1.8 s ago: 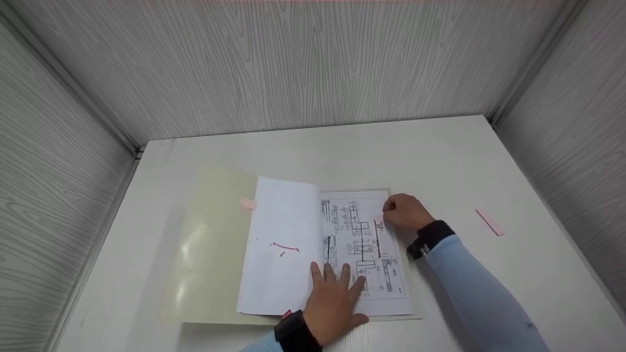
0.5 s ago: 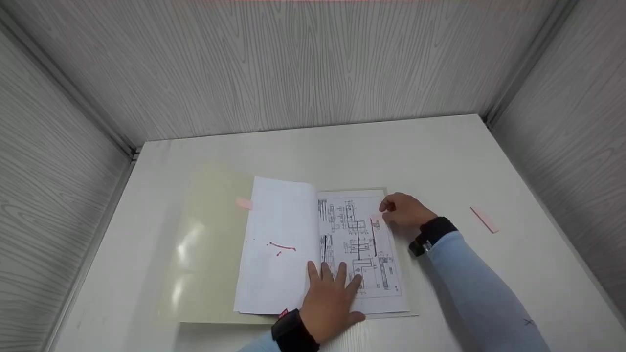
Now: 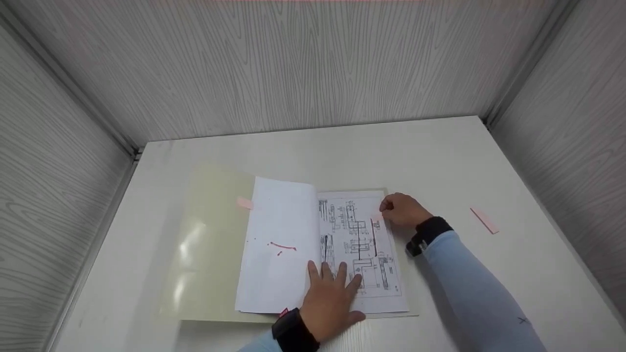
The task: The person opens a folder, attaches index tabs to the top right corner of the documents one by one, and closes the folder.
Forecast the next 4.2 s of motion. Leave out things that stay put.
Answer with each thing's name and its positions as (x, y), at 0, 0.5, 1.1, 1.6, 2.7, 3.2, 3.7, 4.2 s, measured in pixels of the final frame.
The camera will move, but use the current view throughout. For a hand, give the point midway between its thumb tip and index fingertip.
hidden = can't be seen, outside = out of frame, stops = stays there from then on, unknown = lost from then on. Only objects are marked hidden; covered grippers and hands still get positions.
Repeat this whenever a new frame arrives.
right hand: (378, 208) (374, 211) (379, 210) (375, 209) (375, 211) (371, 227) (372, 244) (371, 244)

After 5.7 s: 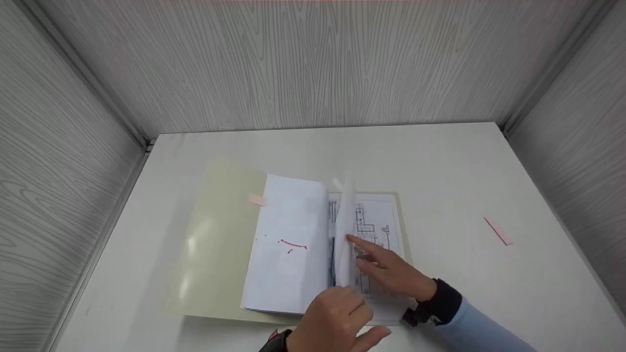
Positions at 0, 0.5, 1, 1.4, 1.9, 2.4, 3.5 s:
white sheet with technical drawing: (343, 240) (294, 241) (286, 245) stops
pad of pink index tabs: (499, 231) (499, 231) (499, 231) (499, 231) (499, 231) (492, 225) (380, 241)
left hand: (367, 323) (364, 277) (341, 262) (339, 266) (342, 267) (345, 269) (380, 251)
right hand: (347, 244) (325, 261) (325, 266) (356, 251) (483, 214) (496, 227) (377, 240)

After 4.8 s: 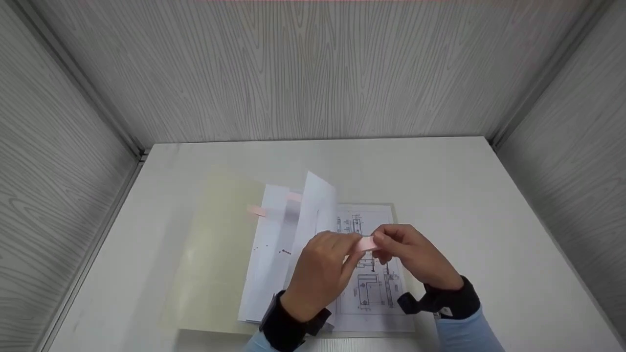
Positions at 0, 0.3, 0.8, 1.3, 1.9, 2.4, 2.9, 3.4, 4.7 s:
white sheet with technical drawing: (314, 230) (314, 230) (337, 223) (306, 238) stops
pad of pink index tabs: hidden (369, 242) (364, 253) (360, 253) (362, 249) (360, 253) (359, 252) (362, 250) (473, 232)

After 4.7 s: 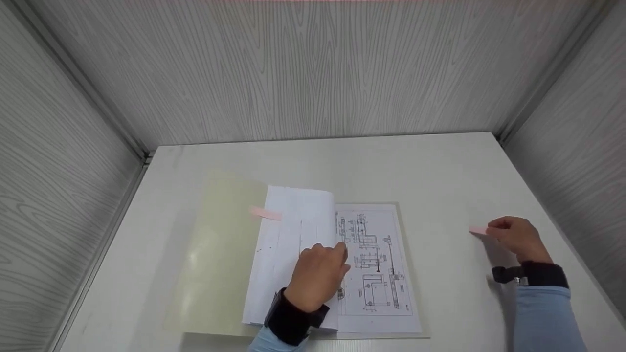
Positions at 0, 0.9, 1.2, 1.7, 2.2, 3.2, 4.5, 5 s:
pad of pink index tabs: (480, 231) (487, 239) stops
pink index tab: hidden hidden hidden (365, 262) (366, 265) (380, 248) (389, 236) (388, 236)
left hand: (343, 259) (352, 263) (359, 269) (357, 263) (354, 265) (357, 268) (371, 287) (372, 288)
right hand: (480, 223) (456, 224) (371, 252) (360, 255) (368, 258) (377, 241) (383, 224) (383, 225)

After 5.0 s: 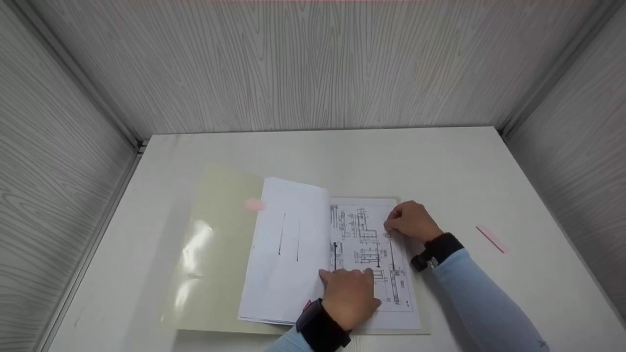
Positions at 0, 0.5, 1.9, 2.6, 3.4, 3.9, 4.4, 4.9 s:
pink index tab: (388, 232) (389, 232) (390, 227) (391, 225) (392, 225) (393, 227) (401, 228) (401, 228)
left hand: (371, 284) (371, 283) (371, 285) (371, 282) (371, 281) (369, 283) (343, 291) (237, 277)
right hand: (383, 220) (383, 220) (389, 218) (384, 221) (385, 221) (398, 218) (401, 264) (413, 280)

